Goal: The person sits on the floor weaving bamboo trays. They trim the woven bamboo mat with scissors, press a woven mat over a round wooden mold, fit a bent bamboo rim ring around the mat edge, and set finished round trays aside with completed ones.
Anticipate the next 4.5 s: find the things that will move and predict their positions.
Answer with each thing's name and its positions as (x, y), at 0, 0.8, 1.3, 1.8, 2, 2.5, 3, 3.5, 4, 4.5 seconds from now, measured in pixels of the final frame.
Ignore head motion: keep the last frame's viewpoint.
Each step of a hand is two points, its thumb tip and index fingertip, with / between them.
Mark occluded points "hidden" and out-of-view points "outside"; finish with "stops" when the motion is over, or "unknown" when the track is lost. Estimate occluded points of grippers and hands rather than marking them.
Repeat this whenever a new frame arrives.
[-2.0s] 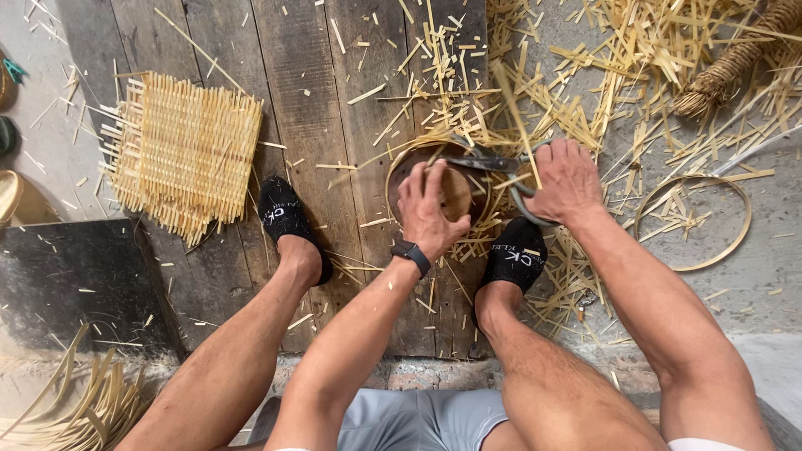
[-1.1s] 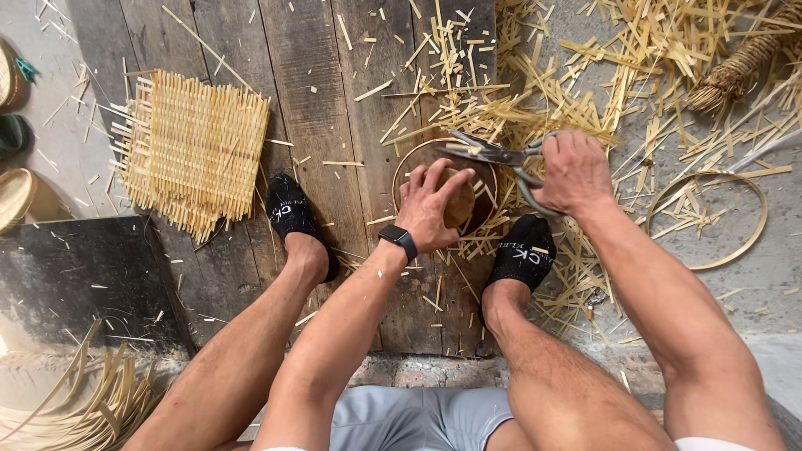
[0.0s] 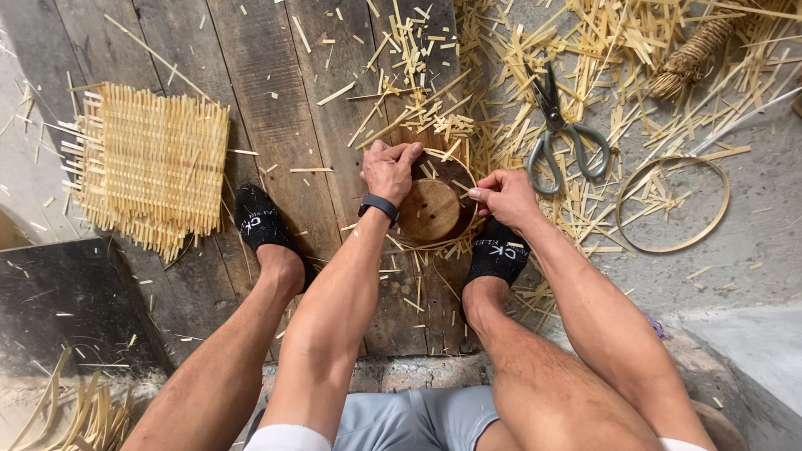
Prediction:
round dark wooden mold: (429, 200) (426, 196) (426, 185) (433, 183) (439, 185) (490, 174) (512, 185) (429, 172) (400, 167) (400, 167)
round woven bamboo tray: (429, 200) (426, 196) (426, 185) (423, 168) (429, 170) (367, 181) (314, 58) hidden hidden hidden
woven bamboo mat (tray base): (158, 160) (158, 160) (158, 160) (158, 160) (158, 160) (158, 160) (158, 160) (158, 160) (149, 145) (162, 124)
left hand: (424, 145)/(414, 148) (383, 186)/(377, 186) (407, 210)/(408, 214) (387, 193)/(397, 161) (401, 187)/(402, 160) (303, 156)/(331, 166) (284, 96)/(294, 99) (394, 159)/(389, 149) (231, 172)/(192, 159) (206, 157)/(201, 147)
right hand: (472, 191)/(475, 189) (471, 198)/(475, 196) (461, 203)/(459, 210) (419, 208)/(455, 162) (427, 202)/(459, 168) (526, 187)/(494, 162) (541, 195)/(516, 177) (480, 163)/(445, 164) (465, 196)/(460, 199) (466, 189)/(459, 192)

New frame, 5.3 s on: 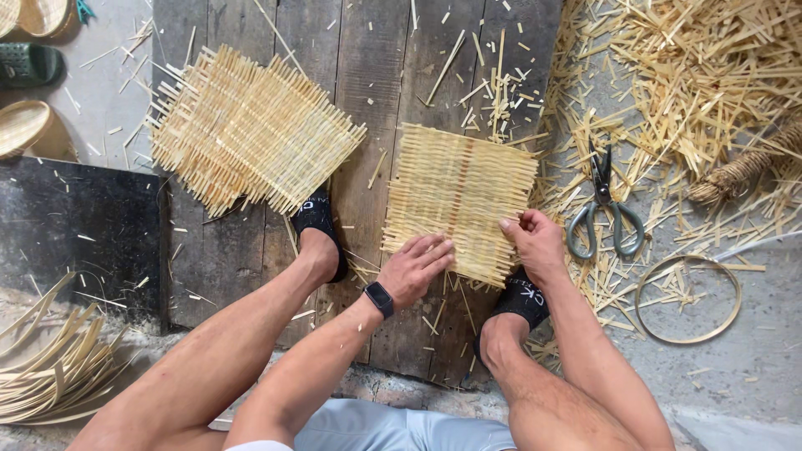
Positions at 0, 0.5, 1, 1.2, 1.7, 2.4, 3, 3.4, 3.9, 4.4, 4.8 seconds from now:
thin bamboo rim ring: (688, 301) (688, 301) (697, 320) (683, 331) (597, 398) (537, 404) (485, 261) (474, 278) (462, 212) (454, 212) (454, 213)
left hand: (433, 265)/(455, 252) (406, 206)/(393, 195) (360, 182)/(320, 154) (441, 199)/(441, 179) (483, 260)/(498, 249) (438, 211)/(435, 270) (383, 158)/(403, 161) (435, 172)/(415, 196) (412, 182)/(409, 169) (409, 192)/(407, 182) (409, 189)/(403, 183)
right hand: (503, 220)/(507, 214) (499, 225)/(508, 217) (638, 319)/(648, 319) (649, 303)/(648, 299) (551, 291)/(575, 250) (454, 282)/(467, 278) (611, 191)/(561, 208) (546, 197)/(553, 235) (521, 203)/(524, 197) (508, 207)/(513, 201) (505, 204)/(510, 201)

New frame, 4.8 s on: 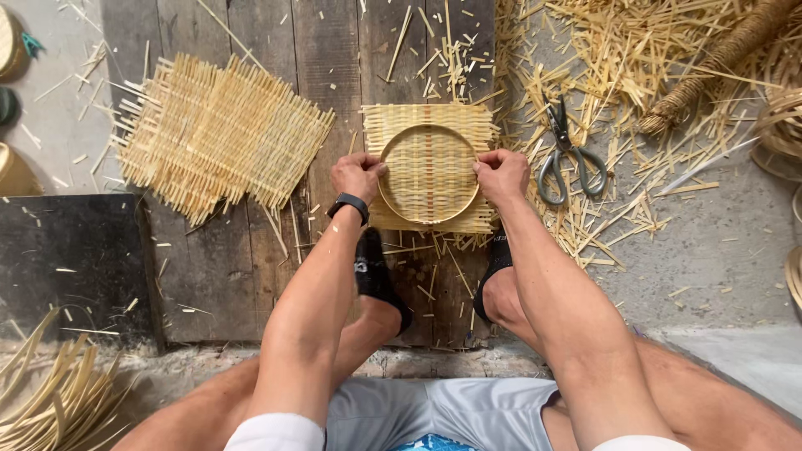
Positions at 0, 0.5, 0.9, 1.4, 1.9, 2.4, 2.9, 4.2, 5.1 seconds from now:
large metal scissors: (564, 144) (564, 144) (564, 144) (564, 144) (564, 144) (564, 144) (564, 144) (503, 179) (505, 174)
woven bamboo mat (tray base): (427, 168) (427, 168) (427, 168) (448, 152) (444, 156) (434, 174) (467, 141) (442, 168) (444, 176)
thin bamboo rim ring: (429, 174) (436, 175) (434, 175) (445, 179) (441, 179) (435, 185) (462, 140) (439, 176) (437, 183)
left hand: (383, 164)/(377, 160) (388, 166)/(383, 160) (388, 166)/(385, 161) (435, 135)/(436, 131) (434, 129)/(433, 128) (430, 126)/(428, 132) (437, 171)/(433, 154) (471, 195)/(434, 148) (451, 222)/(464, 160)
right hand: (476, 163)/(480, 160) (484, 167)/(488, 160) (479, 160)/(485, 154) (412, 238)/(411, 181) (421, 199)/(425, 164) (445, 130)/(446, 139) (630, 166)/(631, 180) (508, 201)/(532, 188) (529, 181)/(538, 183)

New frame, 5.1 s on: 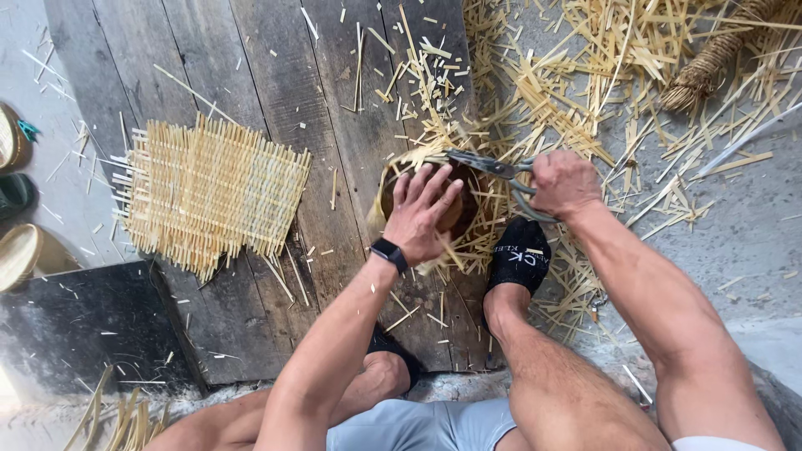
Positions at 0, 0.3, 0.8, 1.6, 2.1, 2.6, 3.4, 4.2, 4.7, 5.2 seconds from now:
large metal scissors: (508, 172) (502, 166) (504, 169) (507, 169) (512, 172) (513, 173) (495, 174) (581, 124) stops
round dark wooden mold: (430, 200) (434, 195) (431, 200) (434, 199) (428, 198) (431, 196) (429, 206) (444, 213) (440, 207) (442, 202)
woven bamboo mat (tray base): (430, 200) (434, 195) (431, 200) (434, 199) (429, 198) (431, 196) (429, 206) (444, 213) (441, 207) (441, 203)
thin bamboo rim ring: (430, 200) (434, 195) (431, 200) (434, 199) (429, 198) (431, 196) (429, 206) (444, 213) (441, 207) (441, 203)
left hand: (452, 238)/(454, 173) (466, 218)/(429, 162) (441, 241)/(450, 178) (455, 226)/(428, 164) (447, 229)/(431, 164) (454, 220)/(423, 163) (440, 240)/(454, 183) (440, 165)/(432, 159) (394, 196)/(389, 195) (395, 197)/(397, 198)
right hand: (538, 172)/(549, 173) (521, 182)/(544, 169) (527, 173)/(547, 168) (528, 171)/(546, 168) (534, 172)/(549, 170) (529, 178)/(548, 171) (516, 171)/(534, 170) (477, 197)/(483, 197) (601, 127)/(582, 127) (493, 195)/(493, 194)

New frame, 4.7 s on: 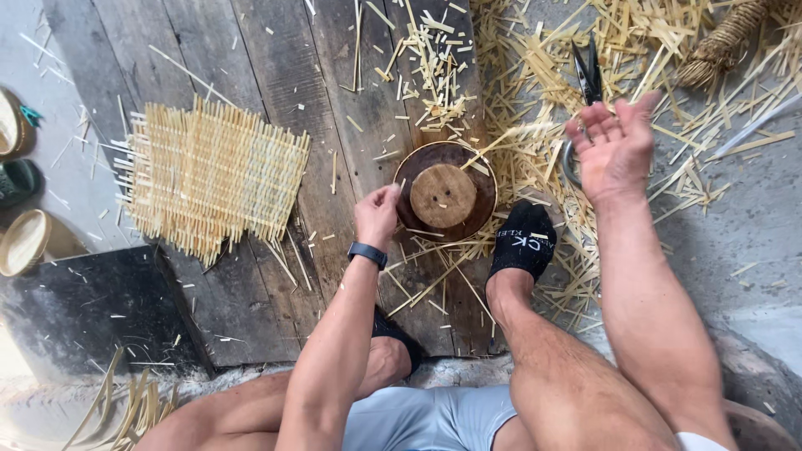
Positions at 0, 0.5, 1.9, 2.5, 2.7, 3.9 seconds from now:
round dark wooden mold: (445, 192) (446, 186) (511, 160) (543, 167) (517, 166) (425, 161)
woven bamboo mat (tray base): (445, 192) (446, 187) (389, 169) outside hidden hidden
square woven bamboo mat: (248, 169) (248, 169) (248, 169) (248, 169) (248, 169) (211, 133)
thin bamboo rim ring: (445, 192) (443, 187) (374, 168) outside hidden hidden
left hand: (397, 181)/(392, 179) (397, 181)/(400, 182) (317, 155)/(350, 164) (292, 73)/(308, 77) (408, 109)/(417, 120) (252, 171)/(233, 144)
right hand: (613, 104)/(594, 105) (498, 179)/(498, 178) (541, 165)/(505, 146) (575, 176)/(546, 162) (553, 172)/(519, 155) (496, 173)/(488, 175)

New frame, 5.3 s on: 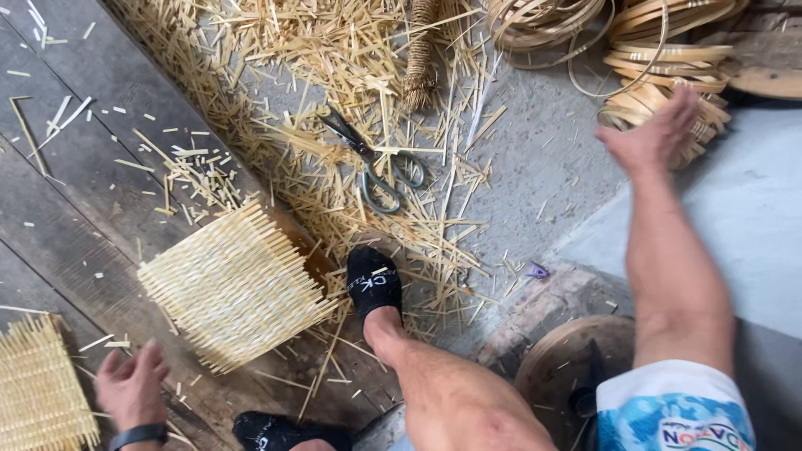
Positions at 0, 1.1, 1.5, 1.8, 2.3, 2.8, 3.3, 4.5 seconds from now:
bundle of bamboo rings: (662, 121) (500, 179) (467, 179) stops
thin bamboo rim ring: hidden hidden hidden (503, 138) (273, 312) (262, 356) (180, 292) (234, 252)
left hand: (151, 341)/(113, 346) (149, 388)/(111, 389) (141, 394)/(113, 392) (80, 371)/(58, 365) (172, 269)/(188, 248) (65, 293)/(172, 325) (41, 300)/(86, 298) (171, 274)/(166, 270)
right hand: (594, 129)/(680, 82) (441, 217)/(459, 196) (433, 233)/(440, 220) (483, 163)/(483, 155) (214, 266)/(198, 243) (160, 326)/(155, 326) (183, 182)/(190, 224) (274, 218)/(277, 207)

